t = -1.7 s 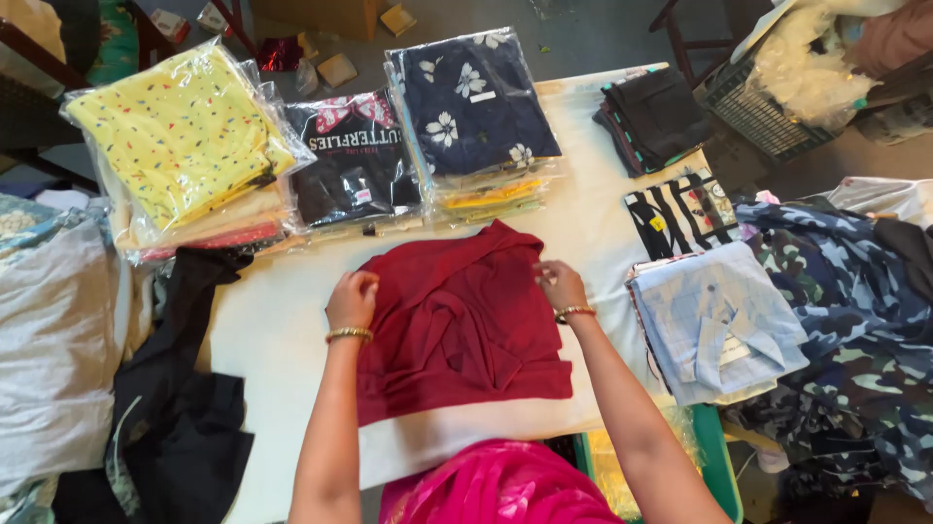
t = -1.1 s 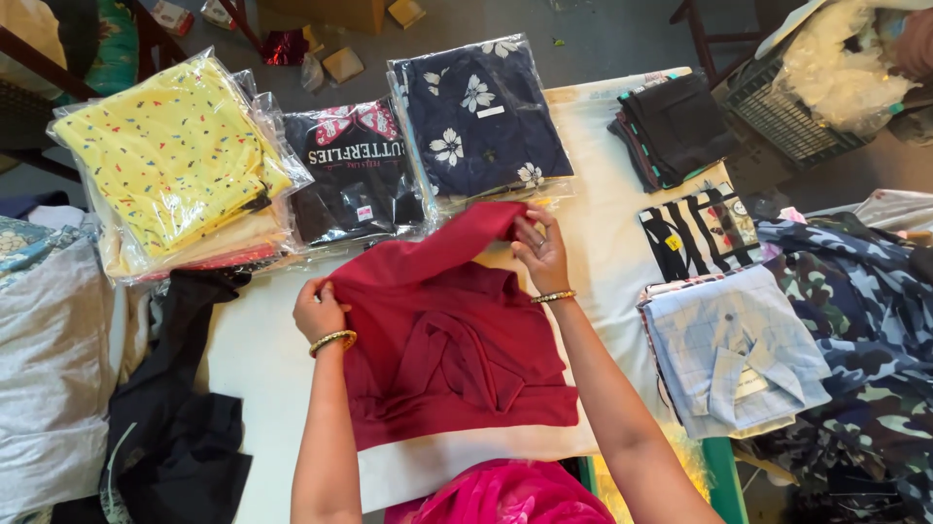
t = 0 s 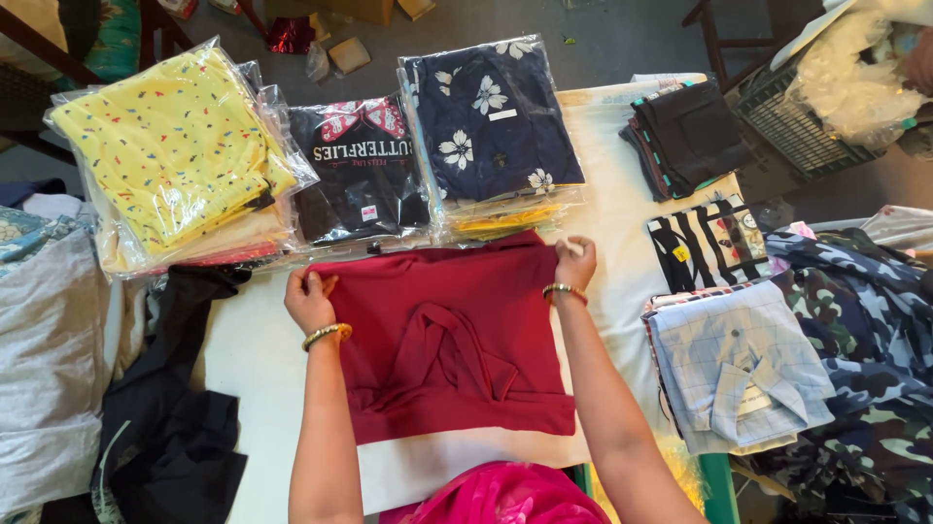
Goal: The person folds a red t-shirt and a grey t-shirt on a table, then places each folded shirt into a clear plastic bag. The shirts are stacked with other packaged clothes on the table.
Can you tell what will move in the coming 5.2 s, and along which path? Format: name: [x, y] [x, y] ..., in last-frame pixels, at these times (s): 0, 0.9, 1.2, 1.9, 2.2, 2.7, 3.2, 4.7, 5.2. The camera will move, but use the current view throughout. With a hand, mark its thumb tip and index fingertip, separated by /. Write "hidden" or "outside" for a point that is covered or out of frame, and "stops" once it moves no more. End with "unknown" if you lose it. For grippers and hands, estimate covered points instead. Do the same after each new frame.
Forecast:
red long-sleeved t-shirt: [445, 339] [442, 334] [441, 331] [443, 323] [441, 320] [442, 323] [439, 325] [442, 330] [433, 353]
left hand: [313, 272]/[317, 270] [438, 356]/[439, 324] [464, 285]/[461, 275] [362, 362]/[355, 362] [365, 402]/[337, 382] [357, 404]/[345, 399] [360, 405]/[346, 398] [385, 407]/[386, 397] [368, 401]/[359, 393]
right hand: [558, 242]/[569, 240] [544, 405]/[548, 386] [544, 400]/[551, 386] [557, 343]/[561, 338] [548, 369]/[557, 343] [541, 359]/[557, 356] [545, 330]/[561, 310] [473, 302]/[483, 262] [615, 283]/[607, 278]

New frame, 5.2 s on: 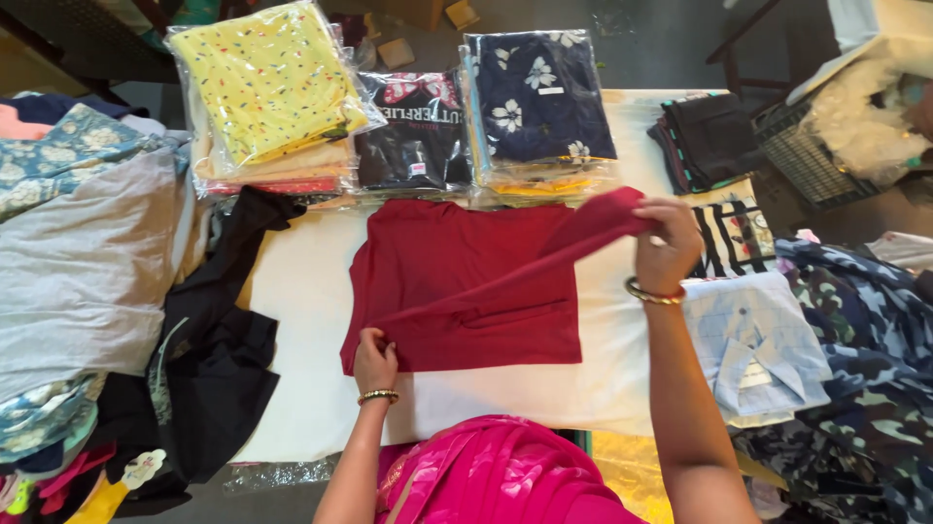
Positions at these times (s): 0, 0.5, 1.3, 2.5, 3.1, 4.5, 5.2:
left hand: [394, 341]/[387, 332] [385, 340]/[386, 338] [394, 351]/[398, 335] [403, 356]/[395, 321] [500, 309]/[504, 307] [464, 336]/[454, 320] [448, 351]/[442, 316]
right hand: [643, 220]/[638, 209] [711, 270]/[721, 260] [674, 304]/[680, 299] [684, 312]/[691, 303] [687, 319]/[694, 310] [553, 349]/[553, 327] [544, 338]/[550, 306]

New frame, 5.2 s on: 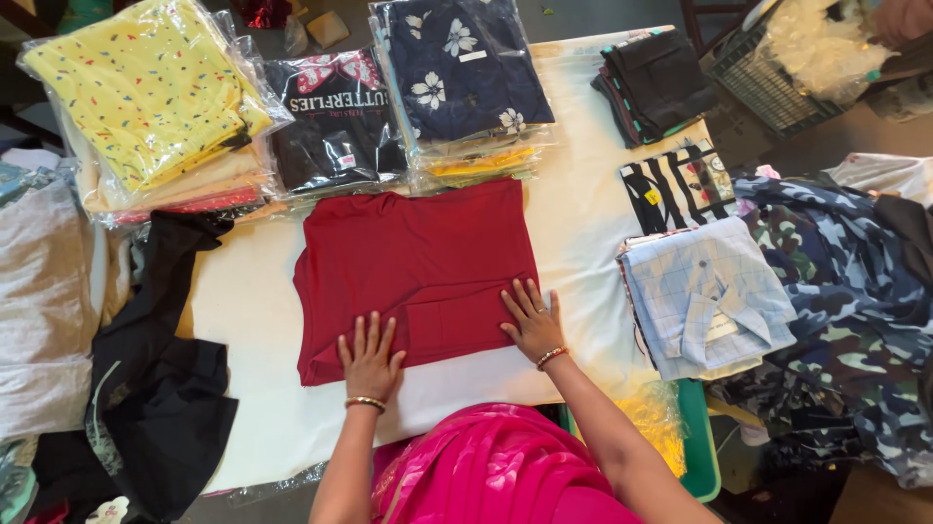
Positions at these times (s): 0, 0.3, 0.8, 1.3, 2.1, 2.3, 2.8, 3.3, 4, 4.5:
red long-sleeved t-shirt: [418, 279] [422, 282] [423, 281] [426, 278] [425, 290] [430, 294] stops
left hand: [405, 352]/[393, 318] [392, 357]/[377, 325] [378, 358]/[357, 335] [326, 240]/[320, 231] [365, 246]/[365, 243] [395, 254]/[380, 230] [351, 281]/[354, 277] [355, 271]/[350, 270] [325, 259]/[306, 238] [319, 268]/[305, 251]
right hand: [502, 325]/[504, 291] [504, 329]/[507, 294] [519, 332]/[526, 300] [505, 223]/[516, 196] [516, 232]/[509, 220] [497, 222]/[511, 194] [517, 310]/[510, 310] [524, 248]/[517, 248] [511, 235]/[513, 209] [512, 234]/[513, 217]

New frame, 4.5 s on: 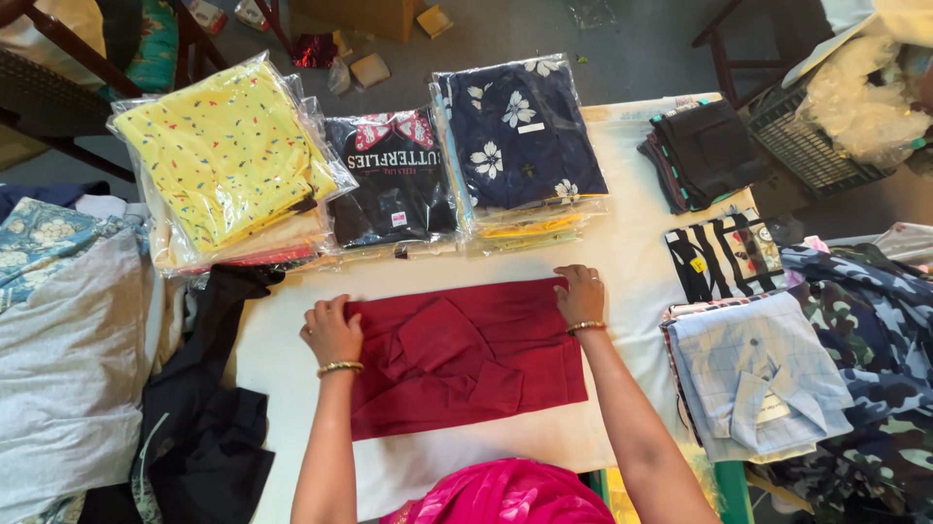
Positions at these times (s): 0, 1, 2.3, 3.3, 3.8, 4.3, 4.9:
red long-sleeved t-shirt: [464, 355] [461, 358] [462, 364] [467, 380] [472, 359] [476, 354] [463, 362]
left hand: [358, 321]/[346, 304] [370, 335]/[362, 332] [378, 355]/[386, 339] [372, 369]/[391, 336] [380, 328]/[377, 328] [383, 321]/[376, 320] [467, 319]/[469, 311]
right hand: [554, 292]/[556, 275] [566, 303]/[566, 295] [489, 399]/[479, 366] [746, 434]/[759, 429] [672, 296]/[680, 296] [668, 284]/[680, 284] [506, 346]/[511, 330]

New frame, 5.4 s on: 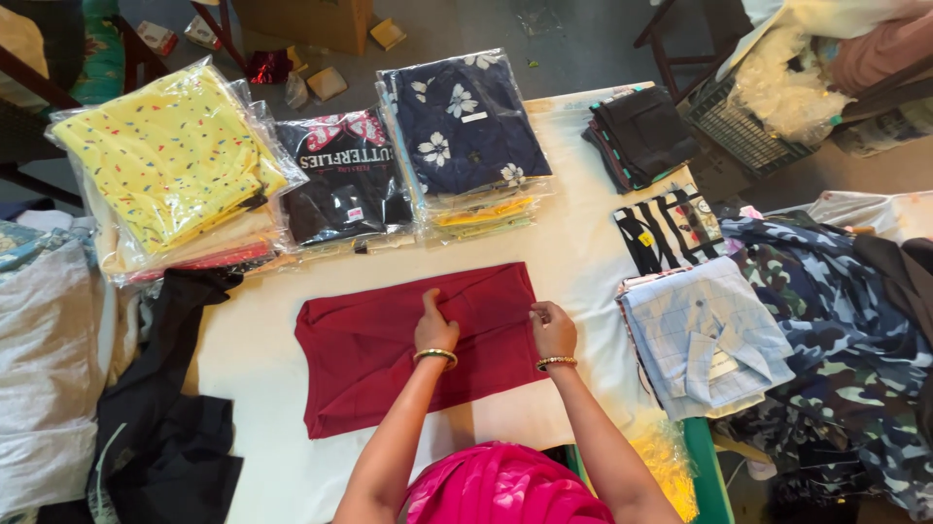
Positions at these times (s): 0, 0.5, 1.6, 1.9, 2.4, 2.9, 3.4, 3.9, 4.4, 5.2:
red long-sleeved t-shirt: [421, 346] [423, 346] [400, 356] [383, 362] [363, 378] [365, 366] [368, 365] [361, 338] [388, 368] [399, 364]
left hand: [452, 322]/[435, 292] [463, 336]/[464, 306] [407, 339]/[435, 327] [389, 343]/[418, 321] [265, 383]/[291, 352] [342, 407]/[302, 389] [340, 413]/[304, 402] [315, 403]/[309, 392] [367, 454]/[370, 437] [371, 405]/[343, 403]
right hand: [531, 311]/[534, 306] [499, 342]/[505, 318] [470, 344]/[451, 324] [449, 397]/[415, 332] [351, 424]/[321, 360] [320, 323]/[314, 303] [325, 321]/[309, 302] [427, 286]/[409, 273] [483, 390]/[469, 386] [452, 368]/[465, 342]

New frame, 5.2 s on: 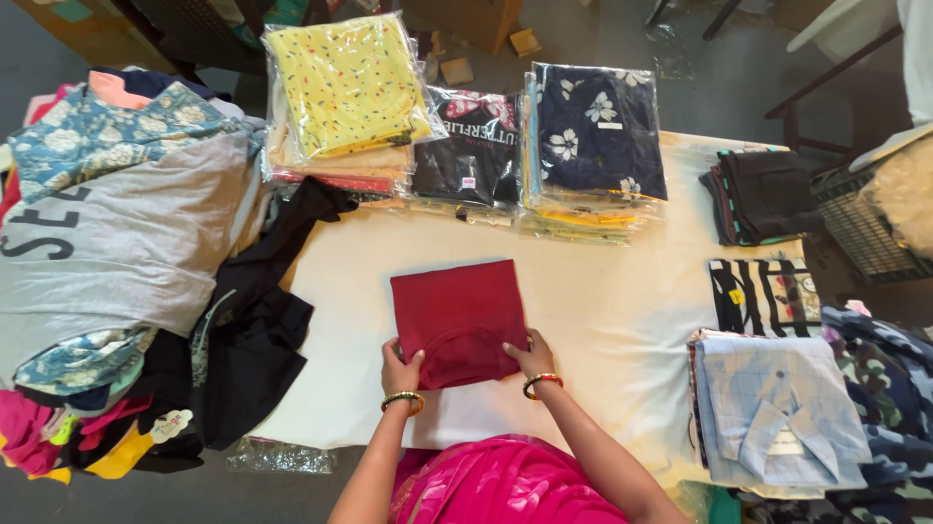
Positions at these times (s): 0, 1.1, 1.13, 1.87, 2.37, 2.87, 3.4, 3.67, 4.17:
red long-sleeved t-shirt: [461, 322] [488, 311] [489, 312] stops
clear plastic bag: hidden hidden hidden hidden hidden hidden hidden [591, 392] [502, 308]
left hand: [422, 351]/[397, 341] [435, 332]/[427, 312] [433, 334]/[426, 315] [428, 344]/[427, 342] [418, 341]/[414, 344] [433, 340]/[427, 343] [444, 328]/[433, 315] [510, 333]/[495, 284] [468, 308]/[467, 306]
right hand: [505, 345]/[523, 326] [542, 361]/[554, 338] [550, 371]/[559, 352] [621, 481]/[666, 497] [623, 492]/[665, 508] [720, 519]/[741, 507] [765, 435]/[761, 439] [676, 351]/[666, 350] [579, 249]/[566, 231]

